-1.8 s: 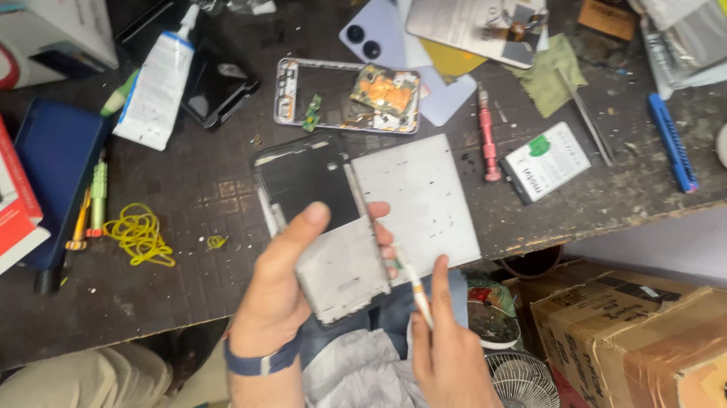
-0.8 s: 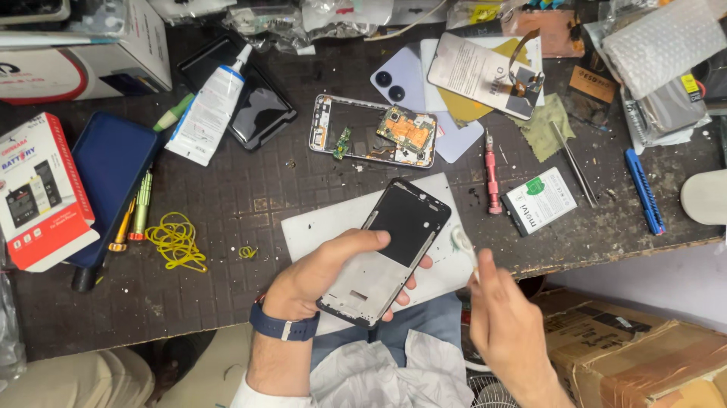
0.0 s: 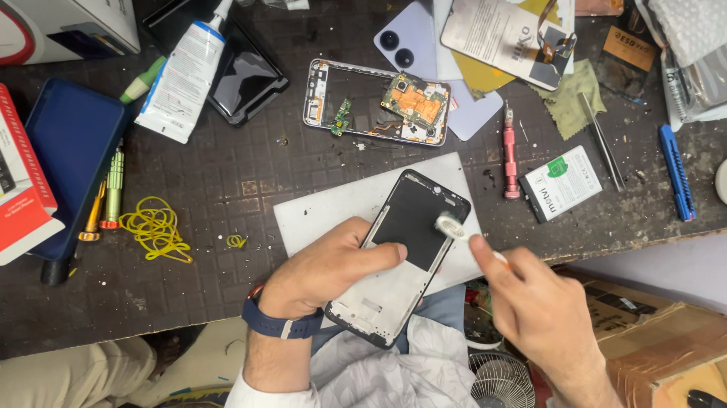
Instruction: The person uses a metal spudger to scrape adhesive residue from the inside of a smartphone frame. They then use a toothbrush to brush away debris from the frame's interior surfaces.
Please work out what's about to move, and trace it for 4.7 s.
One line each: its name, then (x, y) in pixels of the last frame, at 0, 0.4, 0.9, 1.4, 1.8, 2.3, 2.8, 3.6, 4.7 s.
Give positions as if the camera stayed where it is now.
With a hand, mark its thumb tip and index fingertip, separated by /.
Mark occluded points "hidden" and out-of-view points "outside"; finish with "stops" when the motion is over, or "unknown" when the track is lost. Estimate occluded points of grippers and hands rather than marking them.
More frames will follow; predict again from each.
black and silver smartphone frame: (399, 257) (398, 256) (403, 249) (382, 226) (367, 234) stops
white and orange toothbrush: (498, 258) (462, 333) (452, 333) (462, 251) (455, 249) (440, 286) (443, 278) (440, 276) (458, 265)
left hand: (399, 255)/(399, 272) (396, 250)/(402, 269) (402, 250)/(392, 271) (388, 227)/(388, 210) (369, 224)/(358, 214) stops
right hand: (496, 292)/(476, 247) (474, 354)/(442, 316) (462, 355)/(445, 318) (462, 303)/(470, 248) (462, 304)/(462, 249) (448, 321)/(423, 258) (462, 322)/(423, 251) (460, 321)/(424, 254) (478, 328)/(468, 262)

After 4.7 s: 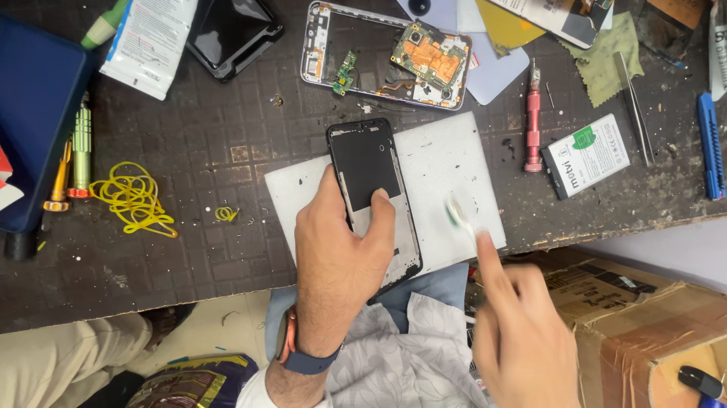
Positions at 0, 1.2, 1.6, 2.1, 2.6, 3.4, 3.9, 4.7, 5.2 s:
black and silver smartphone frame: (374, 204) (375, 205) (377, 204) (377, 204) (378, 204) (377, 203) (379, 202) (389, 194) (389, 194)
white and orange toothbrush: (474, 241) (441, 213) (483, 278) (468, 314) (431, 250) (465, 298) (452, 295) (460, 251) (467, 285)
left hand: (381, 195)/(371, 179) (377, 194)/(367, 175) (379, 192)/(369, 173) (379, 190)/(370, 174) (380, 191)/(371, 176) (380, 190)/(371, 174) (381, 190)/(371, 172) (392, 182)/(383, 161) (392, 179)/(384, 159)
right hand: (491, 308)/(486, 240) (464, 275)/(436, 216) (518, 332)/(487, 277) (493, 347)/(460, 292) (456, 312)/(439, 252) (483, 344)/(469, 290) (477, 344)/(456, 282) (476, 318)/(464, 258) (483, 339)/(469, 281)

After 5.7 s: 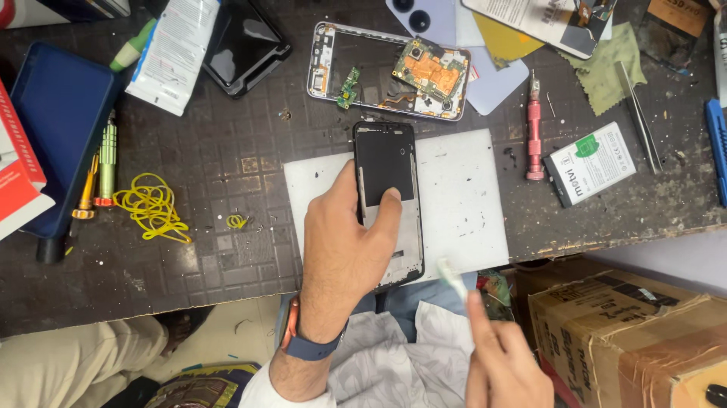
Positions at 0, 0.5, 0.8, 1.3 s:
black and silver smartphone frame: (389, 204) (398, 212) (418, 232) (432, 223)
white and orange toothbrush: (465, 297) (508, 255) (491, 141) (535, 187)
left hand: (393, 192)/(384, 174) (406, 206)/(397, 192) (422, 241)/(411, 226) (427, 278)/(417, 188)
right hand: (484, 348)/(472, 294) (488, 278)/(522, 228) (479, 177)/(484, 161) (510, 208)/(508, 215)

